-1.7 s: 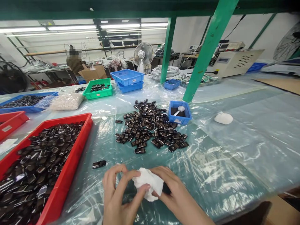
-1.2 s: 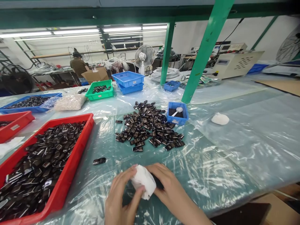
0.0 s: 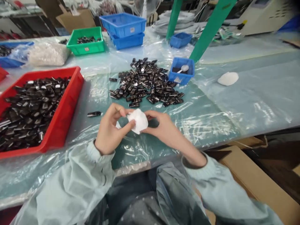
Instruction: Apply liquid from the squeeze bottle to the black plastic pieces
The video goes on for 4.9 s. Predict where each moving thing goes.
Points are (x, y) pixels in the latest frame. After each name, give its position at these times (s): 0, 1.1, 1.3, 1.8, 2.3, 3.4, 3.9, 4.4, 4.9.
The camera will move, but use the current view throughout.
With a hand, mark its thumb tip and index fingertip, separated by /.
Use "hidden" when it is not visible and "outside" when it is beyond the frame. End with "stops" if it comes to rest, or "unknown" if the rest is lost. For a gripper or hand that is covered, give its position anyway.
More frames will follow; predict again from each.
white tissue: (138, 121) (139, 129) (138, 131) (140, 130) (141, 132) (144, 134) (146, 136) (148, 138) (149, 138)
left hand: (136, 121)/(124, 117) (138, 126)/(126, 125) (138, 128)/(125, 126) (139, 128)/(126, 127) (141, 129)/(128, 128) (140, 131)/(130, 128) (142, 133)/(129, 131) (143, 134)/(131, 131) (146, 135)/(134, 126)
right hand: (138, 128)/(138, 120) (140, 136)/(138, 125) (138, 135)/(143, 123) (142, 134)/(140, 124) (143, 134)/(142, 124) (142, 136)/(143, 127) (143, 139)/(147, 129) (145, 142)/(147, 128) (147, 141)/(146, 130)

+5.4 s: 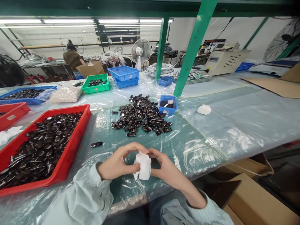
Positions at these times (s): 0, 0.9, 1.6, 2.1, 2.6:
white tissue: (143, 166) (111, 155) (134, 180) (130, 174) (192, 103)
translucent squeeze bottle: hidden (142, 165) (147, 157) (166, 153) (219, 168)
left hand: (141, 165)/(146, 154) (116, 146)/(115, 144) (133, 164)/(141, 162) (133, 163)/(138, 158) (187, 90)/(187, 94)
right hand: (140, 169)/(139, 155) (141, 170)/(141, 153) (147, 162)/(144, 147) (168, 157)/(166, 142) (223, 172)/(215, 156)

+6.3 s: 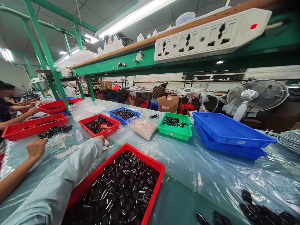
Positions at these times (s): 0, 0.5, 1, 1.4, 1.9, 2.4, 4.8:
left hand: (54, 133)/(50, 141) (120, 142)/(121, 145) unknown

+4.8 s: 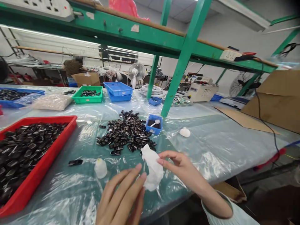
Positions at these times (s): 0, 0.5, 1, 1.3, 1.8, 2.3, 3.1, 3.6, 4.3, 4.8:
white tissue: (152, 167) (130, 197) (116, 196) (105, 177) (97, 160) (100, 159) (100, 163) (99, 163) (99, 164) (101, 162)
left hand: (139, 187)/(148, 173) (119, 192)/(125, 191) (94, 198)/(98, 197) (82, 189)/(90, 184) (90, 163)/(94, 163) (94, 166)/(97, 160) (96, 169)/(97, 160) (95, 167)/(98, 165) (99, 177)/(97, 164) (111, 175)/(107, 164)
right hand: (158, 158)/(156, 161) (137, 185)/(134, 186) (124, 180)/(120, 184) (116, 169)/(112, 173) (104, 165)/(101, 168) (103, 165)/(100, 154) (103, 164)/(97, 162) (101, 163)/(94, 163) (102, 165)/(97, 165) (104, 164)/(103, 164)

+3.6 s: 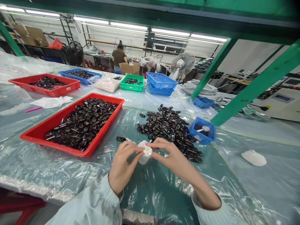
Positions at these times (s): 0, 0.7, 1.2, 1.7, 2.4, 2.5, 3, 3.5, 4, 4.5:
white tissue: (146, 149) (145, 150) (147, 149) (147, 151) (150, 158) (150, 158) (151, 162) (153, 164) (151, 171) (151, 174)
translucent squeeze bottle: (143, 159) (143, 159) (145, 160) (145, 162) (147, 168) (147, 169) (148, 173) (148, 175) (147, 181) (146, 186)
nozzle cap with yellow tip: (148, 151) (149, 151) (150, 151) (151, 152) (153, 159) (153, 160) (154, 165) (154, 169) (155, 174) (154, 177)
left hand: (143, 152)/(146, 151) (141, 161)/(140, 149) (152, 165)/(147, 152) (151, 166)/(147, 158) (156, 177)/(152, 161) (154, 175)/(155, 160) (157, 182)/(153, 165) (154, 178)/(153, 168) (155, 186)/(154, 171) (154, 191)/(156, 177)
right hand: (150, 151)/(143, 148) (150, 153)/(145, 151) (151, 152)/(150, 152) (151, 156)/(151, 155) (153, 163)/(152, 161) (153, 163)/(152, 161) (154, 168)/(154, 167) (153, 171)/(154, 171) (155, 177)/(154, 178) (154, 181)/(153, 182)

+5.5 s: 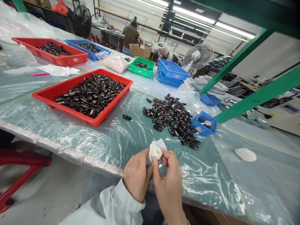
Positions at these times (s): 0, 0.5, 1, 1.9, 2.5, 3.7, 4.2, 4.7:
white tissue: (157, 150) (154, 152) (155, 157) (157, 164) (157, 168) (174, 177) (196, 170) (195, 161)
translucent squeeze bottle: (150, 159) (147, 162) (147, 165) (148, 172) (149, 175) (159, 183) (157, 175) (157, 172)
nozzle cap with yellow tip: (158, 152) (159, 155) (159, 160) (162, 168) (164, 171) (182, 181) (169, 167) (168, 163)
left hand: (151, 160)/(151, 150) (154, 164)/(152, 154) (155, 169)/(155, 157) (155, 176)/(153, 162) (154, 178)/(153, 166) (166, 191)/(161, 173) (163, 180)/(159, 165) (162, 179)/(160, 164)
right hand: (158, 155)/(158, 157) (158, 158)/(156, 157) (159, 163)/(156, 160) (161, 171)/(157, 166) (163, 173)/(158, 168) (174, 185)/(170, 171) (209, 175)/(209, 169) (203, 168)/(211, 170)

